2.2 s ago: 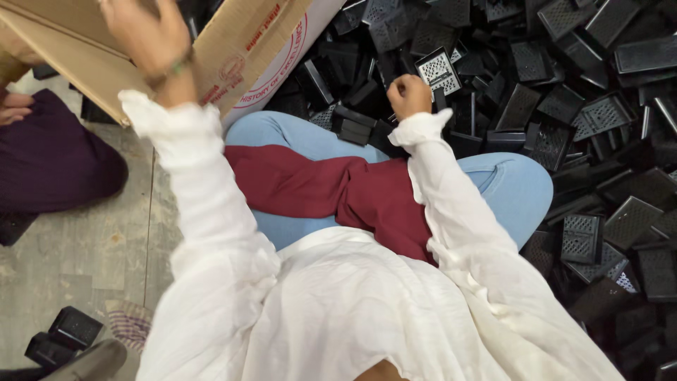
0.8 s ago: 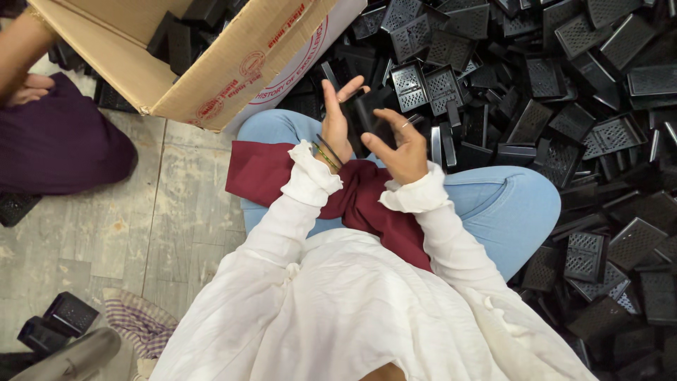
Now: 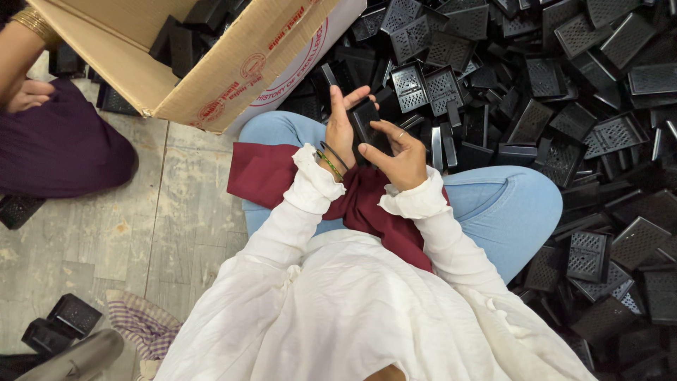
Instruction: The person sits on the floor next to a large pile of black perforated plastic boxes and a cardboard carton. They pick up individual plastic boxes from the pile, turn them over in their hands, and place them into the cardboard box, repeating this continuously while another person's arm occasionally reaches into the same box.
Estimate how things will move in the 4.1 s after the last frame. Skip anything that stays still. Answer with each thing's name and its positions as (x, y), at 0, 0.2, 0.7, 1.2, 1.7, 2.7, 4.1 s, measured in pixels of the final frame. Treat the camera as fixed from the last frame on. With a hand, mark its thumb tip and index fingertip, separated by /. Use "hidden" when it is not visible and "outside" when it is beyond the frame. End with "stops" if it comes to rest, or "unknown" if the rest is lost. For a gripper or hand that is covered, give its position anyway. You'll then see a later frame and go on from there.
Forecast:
black perforated plastic box: hidden hidden hidden hidden (384, 118) (348, 140) (379, 117)
left hand: (329, 89)/(368, 89) (345, 101)/(369, 97) (368, 114)/(352, 96) outside (386, 151)/(368, 94) (344, 115)/(342, 111) (340, 75)/(380, 73)
right hand: (364, 150)/(373, 123) (362, 150)/(370, 124) (380, 138)/(375, 125) (385, 120)/(376, 90) (379, 132)/(386, 126) (464, 81)/(464, 69) (382, 136)/(397, 111)

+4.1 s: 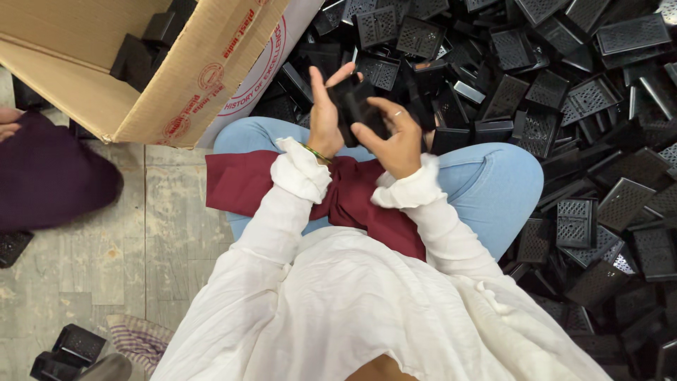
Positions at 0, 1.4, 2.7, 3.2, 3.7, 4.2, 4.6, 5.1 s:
black perforated plastic box: (354, 109) (162, 14) hidden hidden hidden hidden hidden hidden
black perforated plastic box: hidden hidden (321, 138) (354, 113) (345, 111) stops
left hand: (310, 72)/(350, 65) (176, 24)/(191, 10) (316, 105)/(314, 102) (346, 103)/(350, 98) (295, 76)/(338, 69) (300, 78)/(344, 77) (293, 78)/(340, 77) (330, 92)/(344, 81)
right hand: (358, 129)/(371, 101) (386, 89)/(387, 77) (371, 119)/(378, 91) (362, 110)/(372, 83) (345, 137)/(356, 106) (343, 139)/(354, 110) (339, 145)/(353, 113) (337, 142)/(348, 110)

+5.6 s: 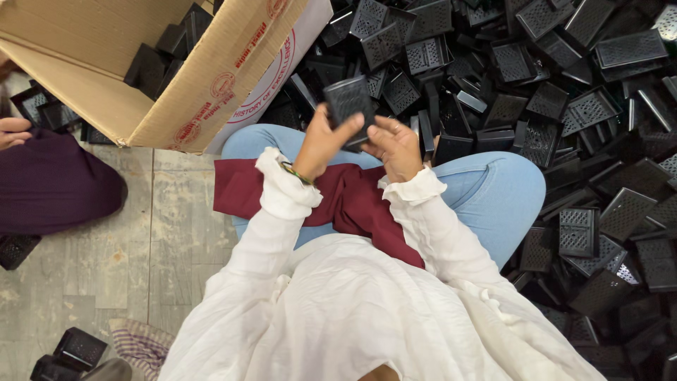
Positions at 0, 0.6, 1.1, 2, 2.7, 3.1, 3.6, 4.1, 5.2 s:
black perforated plastic box: (350, 108) (155, 25) hidden hidden hidden hidden hidden hidden hidden
black perforated plastic box: hidden hidden (315, 115) (350, 117) (333, 116) (240, 40) (122, 53) stops
black perforated plastic box: hidden hidden hidden (392, 73) (392, 73) (389, 69) (361, 93) (334, 114) (357, 112)
left hand: (353, 113)/(346, 101) (228, 62)/(209, 44) (302, 92)/(299, 78) (311, 89)/(347, 88) (334, 104)/(330, 78) (249, 45)/(257, 53) (317, 85)/(334, 86) (304, 82)/(334, 74) (356, 99)/(364, 90)
right hand: (369, 131)/(366, 119) (401, 109)/(402, 109) (340, 64)/(356, 53) (359, 135)/(366, 110) (361, 133)/(353, 120) (375, 90)/(388, 73) (383, 99)/(363, 100) (458, 95)/(468, 82) (360, 142)/(372, 114)

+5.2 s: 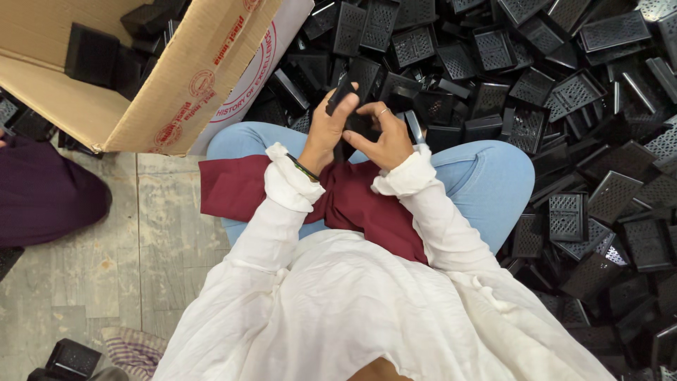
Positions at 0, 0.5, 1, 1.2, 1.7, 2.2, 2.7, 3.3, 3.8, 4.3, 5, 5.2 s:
black perforated plastic box: (344, 106) (346, 114) (327, 116) (342, 93) hidden hidden hidden hidden hidden hidden hidden hidden
black perforated plastic box: hidden hidden hidden hidden hidden hidden (336, 103) (339, 121) (338, 117) (330, 115) (175, 36) hidden
left hand: (342, 92)/(350, 83) (306, 87)/(343, 77) (329, 102)/(326, 74) (350, 116)/(339, 103) (274, 63)/(270, 48) (326, 105)/(338, 96) (328, 88)/(319, 90) (294, 94)/(315, 82) (303, 99)/(329, 86) (328, 106)/(323, 83) (182, 14)/(137, 14) unknown
right hand: (348, 136)/(360, 107) (343, 139)/(353, 112) (360, 128)/(353, 116) (370, 115)/(370, 102) (361, 75)/(365, 51) (409, 127)/(406, 114) (385, 120)/(389, 110) (336, 151)/(348, 124) (338, 145)/(344, 115) (338, 146)/(344, 114) (400, 97)/(413, 79) (416, 88)/(426, 80)

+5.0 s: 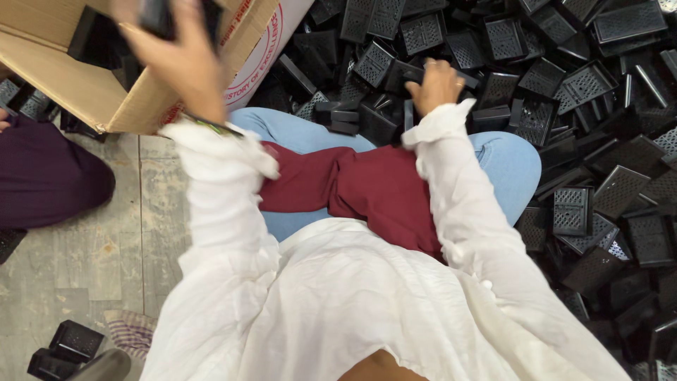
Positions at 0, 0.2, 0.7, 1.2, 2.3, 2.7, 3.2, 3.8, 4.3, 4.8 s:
black perforated plastic box: hidden (425, 66) (348, 96) (313, 123) (345, 110) (335, 113) (267, 32) (164, 3) hidden hidden
black perforated plastic box: hidden hidden hidden (431, 42) (431, 42) (431, 42) (431, 42) (427, 35) (322, 104) (330, 102)
right hand: (406, 86)/(419, 68) (422, 77)/(432, 70) (350, 119)/(357, 109) (425, 81)/(419, 76) (344, 135)/(357, 110) (359, 125)/(352, 110) (380, 101)/(384, 84) (419, 53)/(407, 32) (372, 97)/(371, 71) (376, 81)/(392, 35)

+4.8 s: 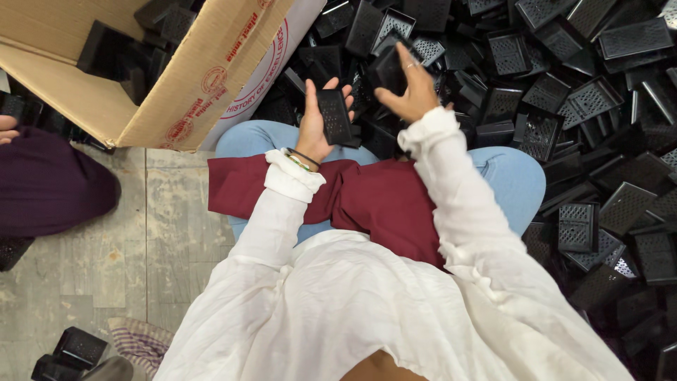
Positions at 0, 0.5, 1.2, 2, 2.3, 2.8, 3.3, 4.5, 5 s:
black perforated plastic box: (334, 114) (346, 115) (347, 117) (348, 120) (355, 113) (338, 117) (343, 119) (339, 125) (347, 131)
black plastic box lid: (389, 68) (353, 114) (350, 116) (352, 119) (354, 115) (359, 108) (348, 118) (364, 121) (356, 128)
left hand: (307, 84)/(337, 78) (326, 86)/(350, 84) (321, 90)/(344, 92) (322, 88)/(341, 95) (318, 90)/(346, 91) (307, 92)/(325, 73) (314, 94)/(338, 81) (314, 102)/(336, 88) (322, 104)/(342, 92)
right hand: (381, 92)/(397, 47) (352, 117)/(357, 95) (349, 141)/(350, 111) (346, 142)/(350, 111) (366, 122)/(358, 109) (352, 135)/(365, 102) (346, 140)/(354, 113) (354, 136)/(366, 110) (349, 143)/(357, 118)

